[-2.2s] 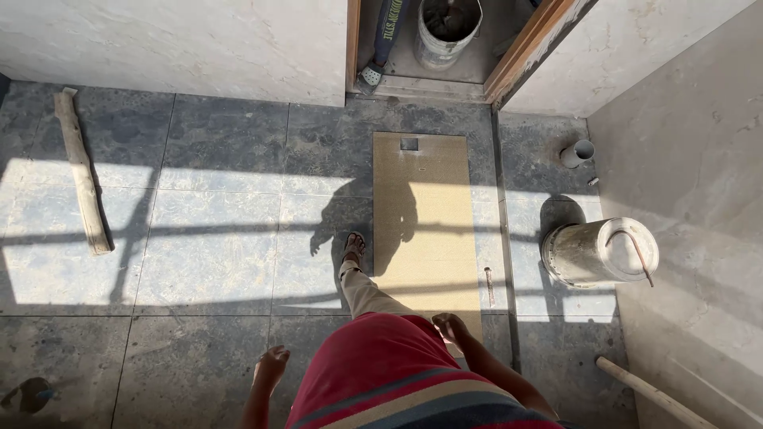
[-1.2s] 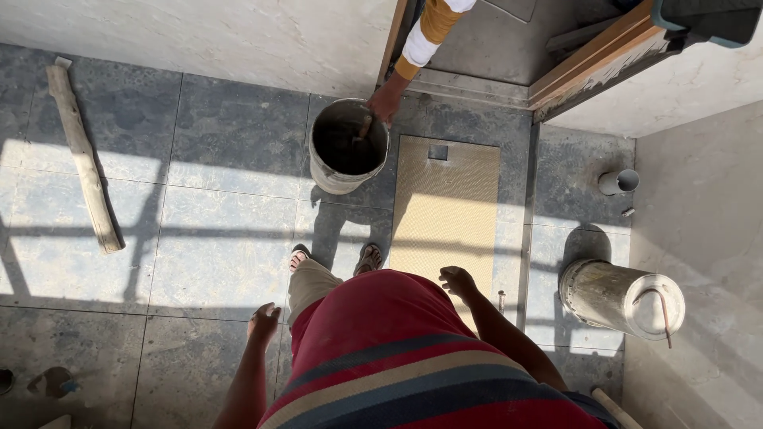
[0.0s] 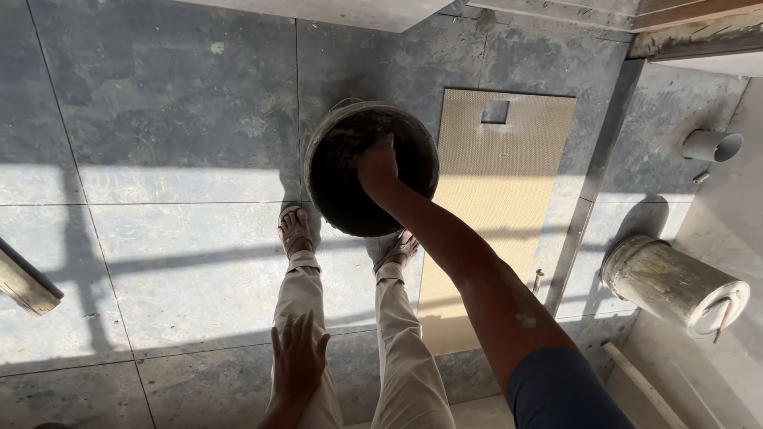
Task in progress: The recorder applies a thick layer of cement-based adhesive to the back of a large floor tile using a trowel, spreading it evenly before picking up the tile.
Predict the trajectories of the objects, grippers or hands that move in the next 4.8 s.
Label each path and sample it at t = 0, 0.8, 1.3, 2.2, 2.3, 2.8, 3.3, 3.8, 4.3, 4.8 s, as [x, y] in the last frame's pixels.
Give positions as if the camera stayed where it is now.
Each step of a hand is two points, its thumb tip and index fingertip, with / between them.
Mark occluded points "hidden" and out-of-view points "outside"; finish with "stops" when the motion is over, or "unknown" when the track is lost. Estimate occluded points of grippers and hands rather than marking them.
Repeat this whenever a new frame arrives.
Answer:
steel trowel with wooden handle: [377, 138] [384, 207] [376, 266] [378, 282] [394, 279] [390, 216] [395, 127] [359, 145] [351, 168] [388, 186]
left hand: [326, 337]/[306, 313] [327, 327]/[309, 306] [327, 330]/[312, 311] [327, 328]/[312, 312] [326, 331]/[310, 313] [321, 331]/[307, 314] [315, 332]/[302, 316] [309, 334]/[297, 319] [307, 327]/[297, 312] [312, 323]/[303, 307]
right hand: [370, 163]/[374, 146] [387, 253]/[396, 250] [371, 295]/[378, 290] [383, 324]/[375, 332] [395, 319]/[397, 316] [417, 238]/[425, 231] [412, 156]/[421, 157] [382, 169]/[385, 167] [349, 200]/[355, 202] [375, 225]/[386, 224]

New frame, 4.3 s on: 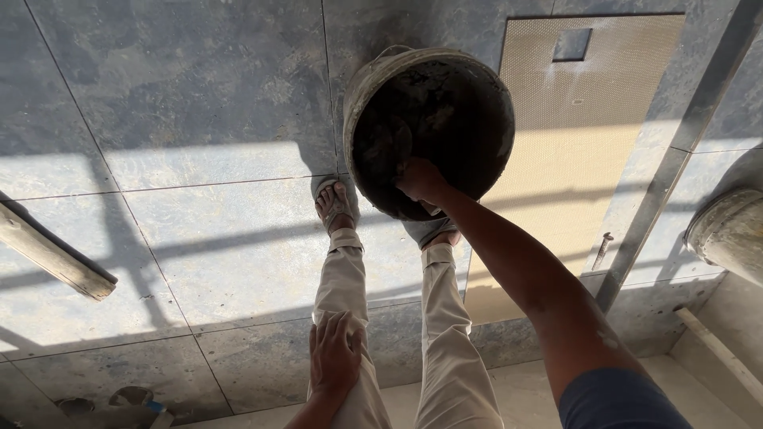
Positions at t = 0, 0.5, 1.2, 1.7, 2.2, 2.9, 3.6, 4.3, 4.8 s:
steel trowel with wooden handle: [399, 148] [423, 173] [574, 154] [535, 152] [429, 104] [406, 158] [483, 190] [568, 191] [550, 159]
left hand: [359, 330]/[347, 313] [364, 326]/[352, 307] [392, 329]/[375, 312] [397, 330]/[382, 311] [373, 332]/[366, 313] [358, 325]/[351, 305] [372, 323]/[366, 305] [429, 322]/[421, 301] [500, 308]/[489, 294]
right hand: [396, 182]/[402, 183] [431, 215]/[443, 212] [553, 182]/[557, 189] [549, 204]/[567, 195] [453, 134]/[457, 128] [426, 185]/[426, 179] [496, 243]/[504, 240] [551, 216]/[554, 219] [537, 167]/[529, 167]

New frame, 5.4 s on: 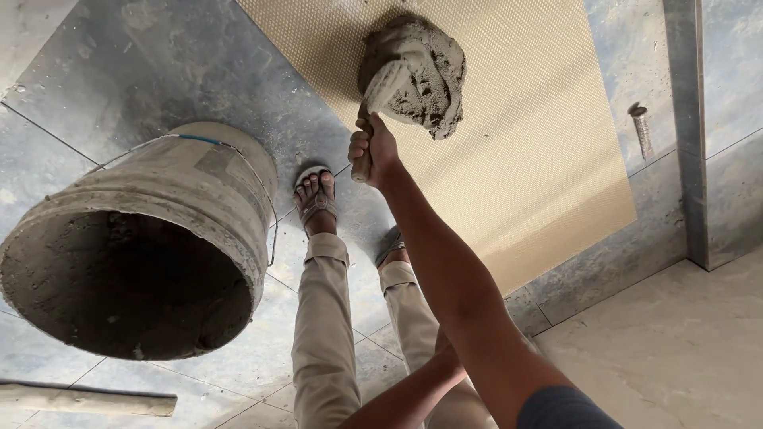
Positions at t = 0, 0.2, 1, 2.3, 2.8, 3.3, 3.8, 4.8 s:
steel trowel with wooden handle: [379, 95] [405, 113] [417, 85] [464, 96] [477, 116] [436, 62] [418, 65] [455, 32]
left hand: [486, 336]/[480, 313] [495, 337]/[483, 313] [503, 326]/[486, 303] [500, 332]/[485, 308] [502, 335]/[488, 310] [500, 344]/[491, 337] [511, 336]/[500, 317] [513, 325]/[499, 302]
right hand: [377, 118]/[364, 129] [411, 140]/[418, 158] [423, 120]/[432, 127] [464, 128]/[470, 143] [477, 141]/[470, 157] [430, 91]/[416, 105] [422, 100]/[424, 116] [458, 69]/[461, 81]

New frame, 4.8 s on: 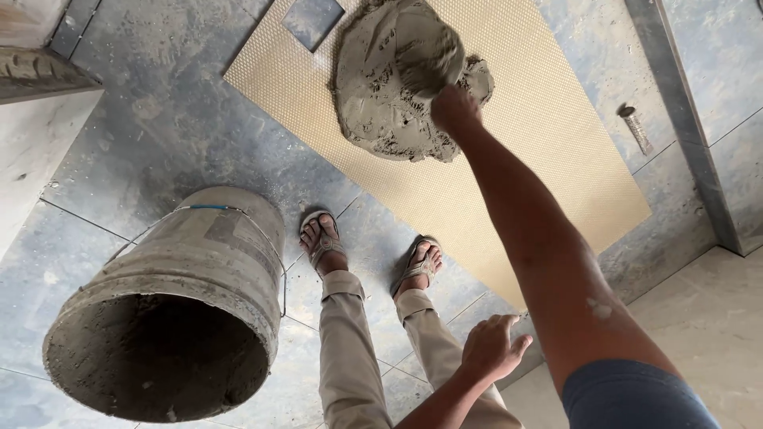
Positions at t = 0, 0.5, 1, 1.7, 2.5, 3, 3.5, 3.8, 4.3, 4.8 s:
steel trowel with wooden handle: [432, 64] [436, 87] [473, 100] [481, 110] [405, 56] [432, 36] [450, 37] [478, 16] [489, 53] [412, 75]
right hand: [440, 96]/[445, 107] [459, 112]/[473, 105] [491, 128]/[500, 135] [479, 129]/[473, 139] [405, 92]/[406, 107] [449, 60]/[453, 70] [455, 72]/[457, 89] [482, 46]/[488, 62] [486, 88]/[489, 110] [412, 110]/[413, 121]

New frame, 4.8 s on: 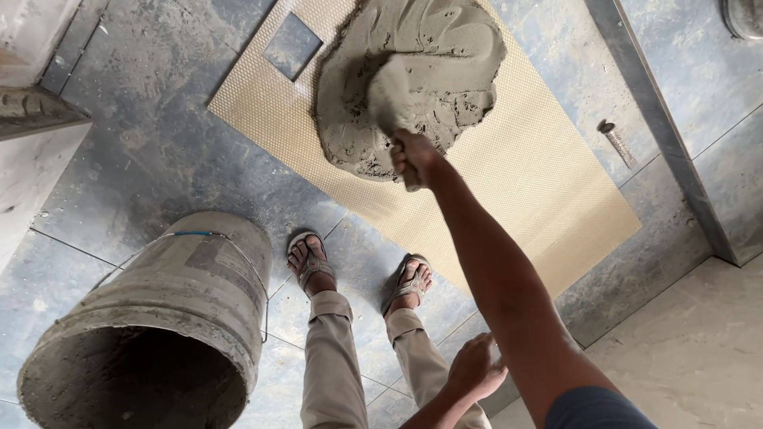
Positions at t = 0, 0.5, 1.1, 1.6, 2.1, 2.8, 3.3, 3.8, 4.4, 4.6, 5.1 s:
steel trowel with wooden handle: [392, 102] [366, 162] [319, 151] [360, 130] [327, 162] [400, 169] [454, 170] [461, 189] [391, 214] [410, 230] [445, 256]
left hand: [512, 351]/[499, 337] [520, 380]/[511, 367] [529, 415]/[517, 393] [524, 355]/[512, 338] [528, 357]/[519, 342] [526, 358]/[515, 339] [530, 364]/[517, 346] [527, 366]/[513, 347] [524, 382]/[511, 369] [517, 386]/[511, 375] [524, 393]/[503, 375]
right hand: [393, 135]/[394, 146] [370, 188]/[368, 200] [332, 176]/[330, 189] [370, 157]/[374, 168] [339, 190]/[341, 200] [414, 193]/[430, 205] [458, 195]/[470, 212] [466, 210]/[476, 226] [402, 238]/[412, 245] [420, 253]/[430, 265] [459, 285]/[469, 292]

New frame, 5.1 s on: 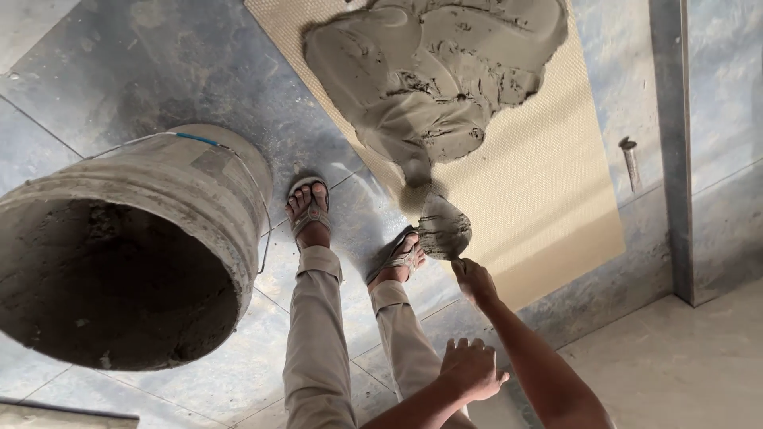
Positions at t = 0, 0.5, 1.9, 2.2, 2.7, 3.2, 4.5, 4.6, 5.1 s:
steel trowel with wooden handle: [445, 230] [170, 261] [220, 234] [212, 253] [184, 297] [424, 208] [507, 117] [505, 102] [523, 110]
left hand: [508, 370]/[487, 351] [524, 336]/[504, 322] [524, 289]/[516, 239] [535, 296]/[527, 244] [555, 319]/[543, 281] [523, 393]/[514, 363] unknown
right hand: [454, 261]/[461, 270] [263, 277]/[265, 259] [248, 223]/[257, 220] [246, 252]/[259, 250] [235, 316]/[246, 292] [465, 245]/[475, 234] [493, 136]/[484, 140] [494, 129]/[485, 137] [532, 130]/[522, 148]

